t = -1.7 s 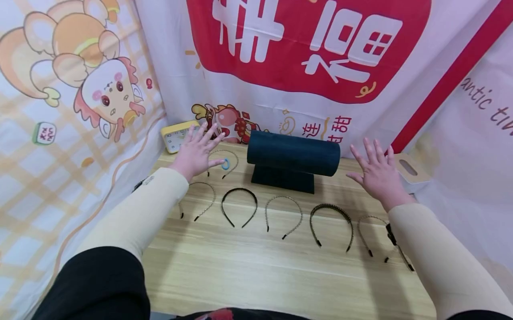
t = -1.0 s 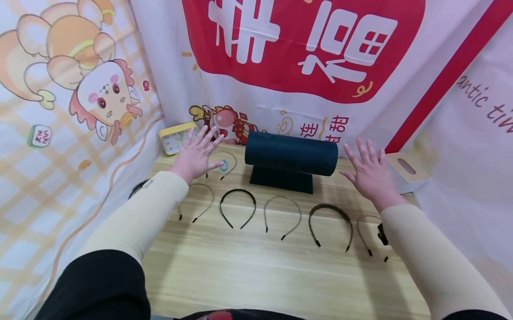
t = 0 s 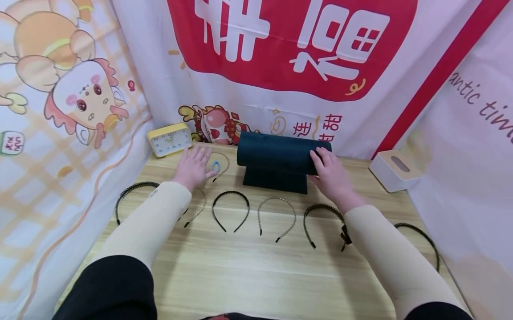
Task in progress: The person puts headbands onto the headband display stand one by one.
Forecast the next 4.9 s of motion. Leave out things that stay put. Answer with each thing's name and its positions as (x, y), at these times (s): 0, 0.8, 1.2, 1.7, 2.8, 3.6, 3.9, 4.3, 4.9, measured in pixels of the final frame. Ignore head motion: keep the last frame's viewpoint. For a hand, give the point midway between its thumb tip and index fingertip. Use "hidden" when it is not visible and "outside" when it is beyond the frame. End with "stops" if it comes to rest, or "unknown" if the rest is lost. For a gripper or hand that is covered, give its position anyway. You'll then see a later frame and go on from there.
thin gold twisted headband: (214, 165) (214, 165) (214, 165) (214, 162) (197, 137) (206, 130) (210, 134) (210, 132) (215, 153)
left hand: (211, 160) (195, 175) (195, 175) (196, 167) (198, 144) (204, 131) (205, 133) (209, 137) (214, 138)

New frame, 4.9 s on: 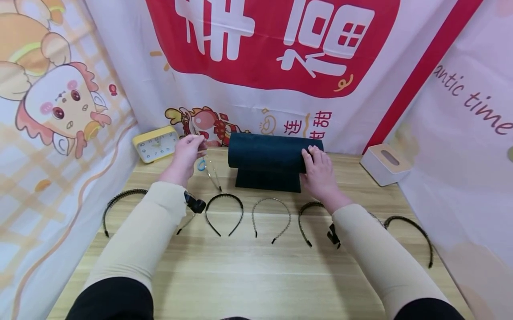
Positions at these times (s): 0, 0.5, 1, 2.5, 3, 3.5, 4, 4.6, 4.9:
thin gold twisted headband: (204, 156) (215, 173) (211, 175) (231, 146) (244, 150) (245, 153) (272, 156) (279, 156) (278, 156)
left hand: (202, 141) (222, 176) (225, 182) (231, 133) (245, 139) (247, 153) (271, 155) (272, 151) (213, 143)

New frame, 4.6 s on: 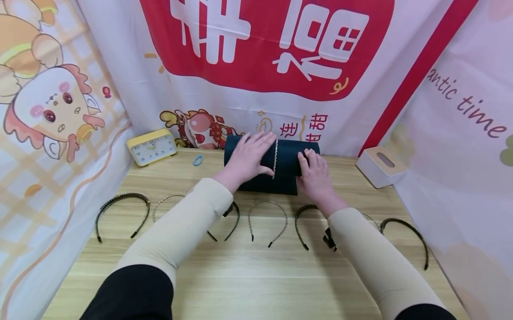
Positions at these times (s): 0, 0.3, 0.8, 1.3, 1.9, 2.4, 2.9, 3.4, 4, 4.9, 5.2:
brown toothed headband: (123, 213) (123, 213) (123, 213) (130, 213) (136, 180) (176, 174) (202, 157) (226, 155) (245, 149) (249, 157) (259, 156)
left hand: (268, 154) (209, 145) (133, 188) (122, 197) (124, 166) (168, 154) (198, 142) (225, 140) (245, 142) (247, 156) (256, 156)

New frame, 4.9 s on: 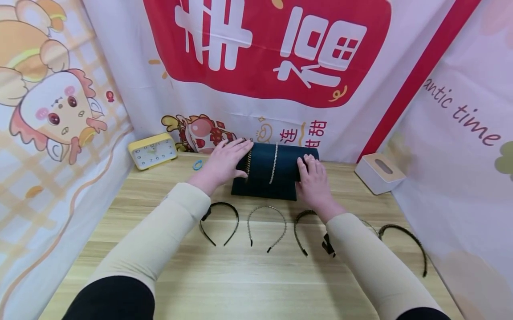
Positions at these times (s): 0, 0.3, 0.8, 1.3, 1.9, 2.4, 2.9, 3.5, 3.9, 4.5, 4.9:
brown toothed headband: (249, 161) (259, 160) (267, 162) stops
thin gold wavy headband: (169, 217) (169, 217) (169, 217) (169, 217) (169, 217) (169, 222) (156, 196) (172, 183) (198, 165) (224, 158) (229, 158)
left hand: (248, 160) (257, 161) (264, 162) (231, 159) (163, 207) (158, 203) (158, 172) (182, 166) (203, 148) (227, 140) (232, 139)

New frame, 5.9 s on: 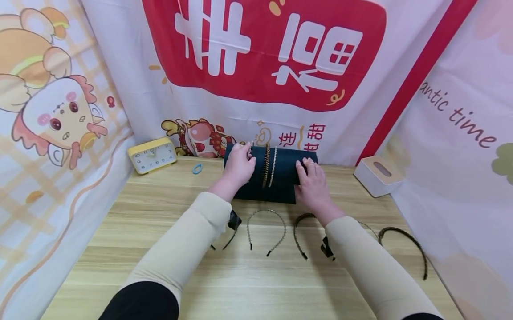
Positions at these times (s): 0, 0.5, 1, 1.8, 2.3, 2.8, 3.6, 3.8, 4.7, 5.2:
thin gold wavy headband: (248, 158) (248, 165) (252, 165) (261, 164) stops
black toothed beaded headband: (224, 229) (224, 229) (224, 229) (224, 229) (224, 229) (218, 226) (204, 195) (209, 189) (226, 161) (246, 162)
left hand: (250, 149) (246, 166) (250, 167) (256, 167) (206, 173) (208, 209) (196, 185) (201, 180) (223, 154) (245, 158)

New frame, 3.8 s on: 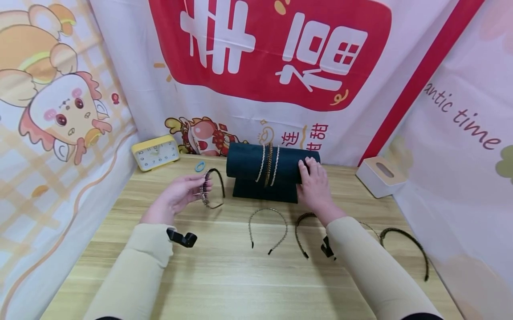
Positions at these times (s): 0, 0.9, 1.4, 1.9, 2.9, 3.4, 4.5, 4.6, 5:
black toothed beaded headband: (212, 187) (229, 159) (249, 160) (254, 159) stops
thin silver twisted headband: (269, 228) (269, 228) (269, 228) (269, 228) (269, 228) (269, 228) (221, 212) (216, 207) (205, 183)
left hand: (204, 178) (226, 152) (248, 157) (253, 158) (234, 170) (244, 211) (218, 193) (213, 188) (206, 177)

